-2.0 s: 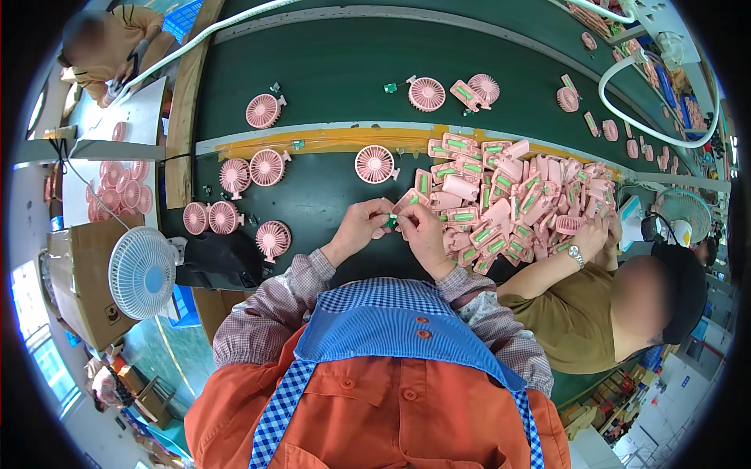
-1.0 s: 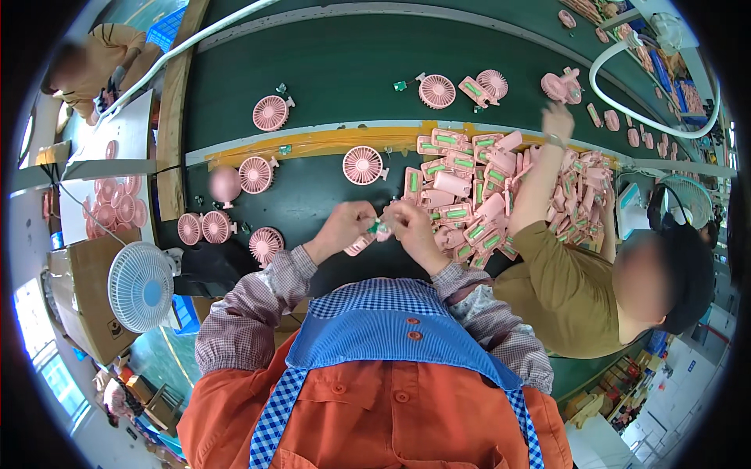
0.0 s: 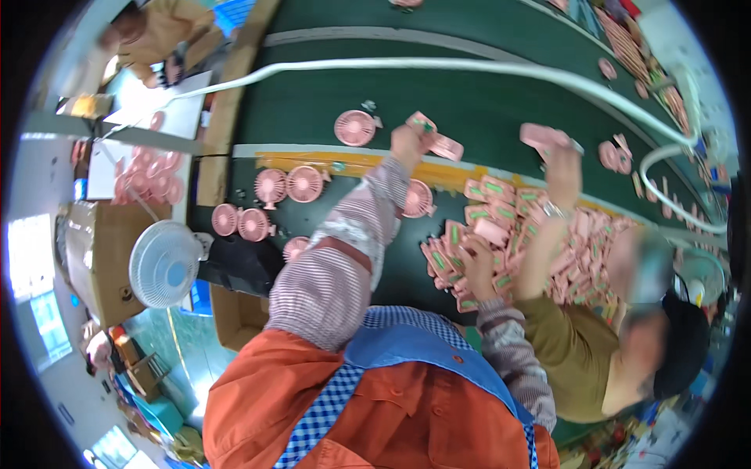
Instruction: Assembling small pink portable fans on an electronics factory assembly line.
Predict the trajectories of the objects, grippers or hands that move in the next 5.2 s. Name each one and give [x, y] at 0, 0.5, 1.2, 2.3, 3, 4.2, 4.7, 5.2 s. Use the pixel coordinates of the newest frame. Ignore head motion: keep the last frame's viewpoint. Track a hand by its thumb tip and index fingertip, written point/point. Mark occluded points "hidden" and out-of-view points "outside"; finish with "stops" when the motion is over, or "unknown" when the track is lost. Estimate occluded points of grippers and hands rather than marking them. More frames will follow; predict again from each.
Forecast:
pink fan head with circuit board: [445, 148] [438, 174] stops
pink fan handle with battery: [421, 124] [517, 186] stops
pink fan head with circuit board: [304, 184] [304, 184] [300, 185] [408, 278] [412, 275] [418, 276] [395, 267] [397, 135]
pink fan handle with battery: hidden hidden [432, 262] [427, 271] [431, 274] [428, 278] [420, 258] [413, 108]
left hand: [416, 124]/[420, 124] [360, 158]/[356, 151] [341, 171]/[338, 163] [417, 254]/[423, 246] [417, 258]/[425, 252] [419, 263]/[423, 263] [403, 246]/[407, 244] [397, 104]/[399, 104]
right hand: [458, 249]/[460, 246] [452, 254]/[448, 250] [437, 267]/[437, 263] [428, 261]/[424, 257] [429, 261]/[423, 264] [429, 266]/[430, 272] [434, 255]/[434, 249] [447, 256]/[448, 246]

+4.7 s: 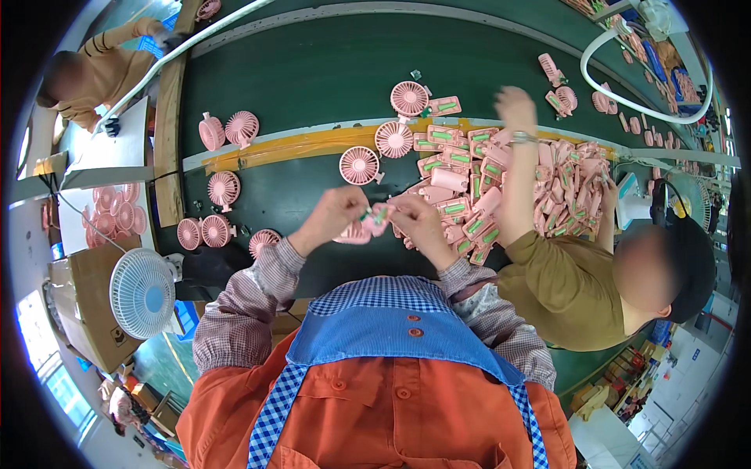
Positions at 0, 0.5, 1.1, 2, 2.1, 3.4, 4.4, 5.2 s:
pink fan head with circuit board: [352, 232] [330, 100] [332, 100] [490, 95] stops
pink fan handle with battery: [378, 218] [343, 71] [317, 82] [491, 69] stops
pink fan head with circuit board: hidden hidden hidden [336, 206] [336, 206] [323, 215] [376, 233] [385, 240]
left hand: [360, 211]/[363, 208] [328, 73]/[330, 73] [306, 98]/[304, 91] [313, 218]/[292, 201] [315, 217]/[295, 199] [358, 192]/[357, 186] [375, 220]/[379, 218] [377, 227]/[383, 222]
right hand: [395, 214]/[394, 208] [412, 214]/[410, 204] [395, 207]/[399, 205] [399, 225]/[395, 229] [399, 226]/[395, 229] [391, 236]/[390, 239] [389, 223]/[390, 224] [390, 225]/[393, 226]

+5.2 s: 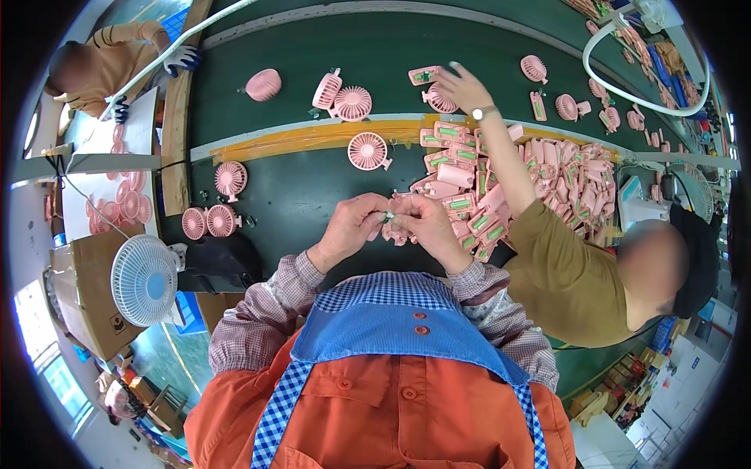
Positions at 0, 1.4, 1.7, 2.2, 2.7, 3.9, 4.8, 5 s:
pink fan head with circuit board: [391, 231] [379, 256] [357, 246] [320, 123] [296, 111] stops
pink fan handle with battery: [400, 223] [400, 241] [384, 228] [329, 96] [272, 95] [391, 77] stops
left hand: [383, 218]/[388, 213] [384, 243]/[389, 241] [365, 226]/[365, 226] [300, 100]/[303, 100] [257, 101]/[262, 97] [390, 163]/[389, 158] [398, 196]/[401, 190] [396, 195]/[399, 188]
right hand: [396, 216]/[398, 218] [390, 247]/[394, 246] [385, 228]/[385, 227] [393, 194]/[395, 197] [400, 206]/[398, 207] [416, 203]/[410, 199] [406, 197]/[403, 200] [406, 196]/[403, 199]

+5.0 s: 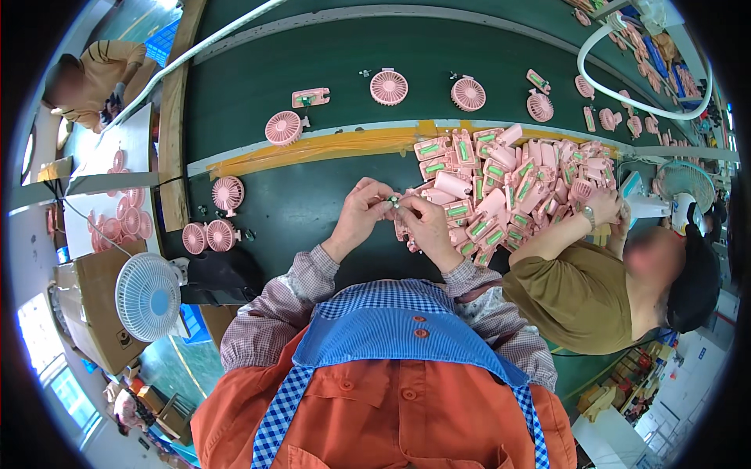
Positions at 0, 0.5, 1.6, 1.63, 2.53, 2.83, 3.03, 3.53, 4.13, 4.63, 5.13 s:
pink fan head with circuit board: hidden hidden [385, 235] [385, 235] [312, 108] [312, 90] [306, 96] [270, 123] stops
pink fan handle with battery: [407, 220] [405, 224] [399, 217] [400, 217] [323, 82] [308, 67] [283, 85] [249, 113] stops
pink fan handle with battery: hidden hidden hidden hidden hidden hidden hidden hidden [406, 223] [383, 240] [366, 242]
left hand: [391, 205]/[393, 198] [389, 204]/[393, 204] [387, 221]/[388, 223] [387, 222]/[389, 224] [294, 89]/[297, 91] [282, 85]/[287, 82] [278, 105]/[281, 102] [263, 160]/[258, 151] [287, 248]/[276, 240] [292, 242]/[286, 240] [291, 231]/[286, 225]
right hand: [400, 207]/[398, 210] [404, 208]/[404, 213] [396, 223]/[402, 226] [397, 224]/[402, 226] [431, 185]/[430, 179] [429, 183]/[429, 179] [430, 184]/[428, 176] [435, 188]/[433, 184] [409, 211]/[406, 210] [386, 235]/[382, 235] [374, 236]/[368, 236]

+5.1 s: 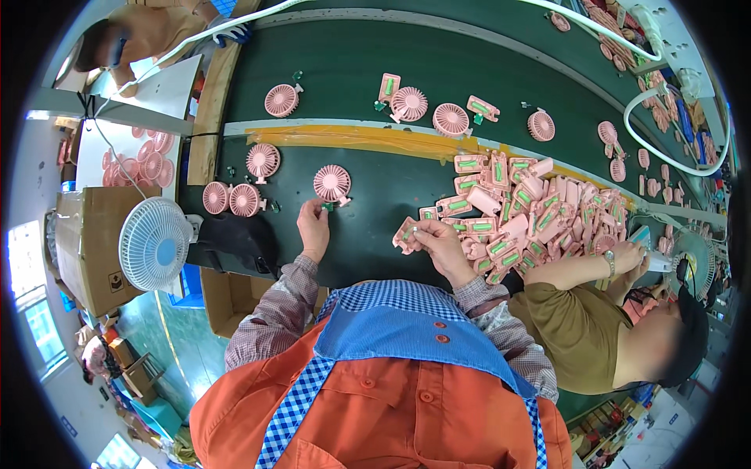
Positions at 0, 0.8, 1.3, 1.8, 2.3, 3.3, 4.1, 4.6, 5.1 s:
pink fan head with circuit board: [332, 183] [366, 230] [372, 232] [366, 228] [360, 224] [350, 209] [302, 73] [297, 91] [280, 136]
pink fan handle with battery: [407, 234] [384, 223] [395, 218] [388, 215] [379, 217] [366, 179] [291, 46] [272, 107] [259, 158]
left hand: [326, 210]/[323, 203] [358, 212]/[357, 203] [376, 227]/[382, 222] [372, 223]/[376, 219] [368, 222]/[370, 221] [349, 195]/[350, 195] [297, 64]/[299, 61] [289, 110]/[291, 109] [264, 181]/[255, 170]
right hand: [417, 231]/[411, 229] [388, 229]/[390, 235] [389, 226]/[391, 229] [386, 221]/[388, 226] [381, 222]/[385, 225] [418, 205]/[417, 199] [475, 157]/[476, 157] [453, 194]/[454, 200] [419, 208]/[420, 205]

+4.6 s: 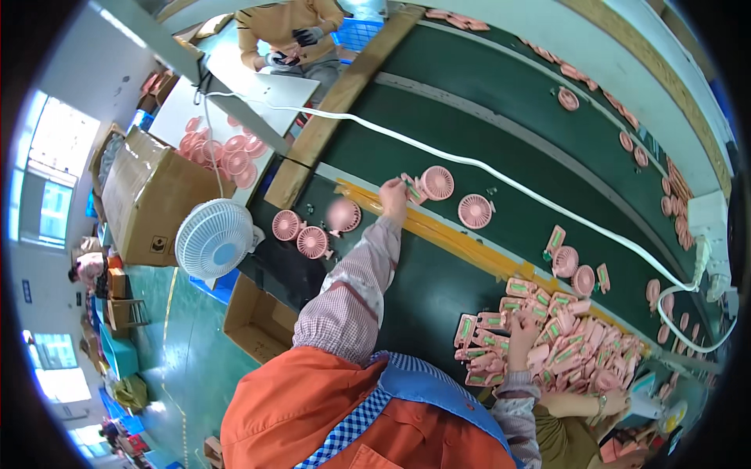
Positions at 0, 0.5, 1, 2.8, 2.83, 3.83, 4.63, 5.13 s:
pink fan head with circuit board: [437, 183] [424, 229] stops
pink fan handle with battery: [413, 189] [397, 239] stops
pink fan head with circuit board: [343, 215] [346, 216] [377, 227] [372, 261] [374, 265] [421, 337] [398, 327] [410, 344]
pink fan handle with battery: hidden hidden hidden hidden hidden [441, 341] [409, 336] [426, 347]
left hand: [400, 181]/[401, 180] [350, 235]/[345, 221] [386, 249]/[385, 243] [405, 262]/[411, 256] [406, 264]/[412, 258] [433, 320]/[442, 315] [404, 319]/[415, 308] [422, 333]/[422, 328]
right hand: [514, 314]/[514, 319] [482, 317]/[483, 313] [462, 335]/[463, 331] [448, 350]/[448, 352] [446, 349]/[446, 351] [440, 333]/[440, 337] [415, 327]/[414, 326] [431, 338]/[430, 339]

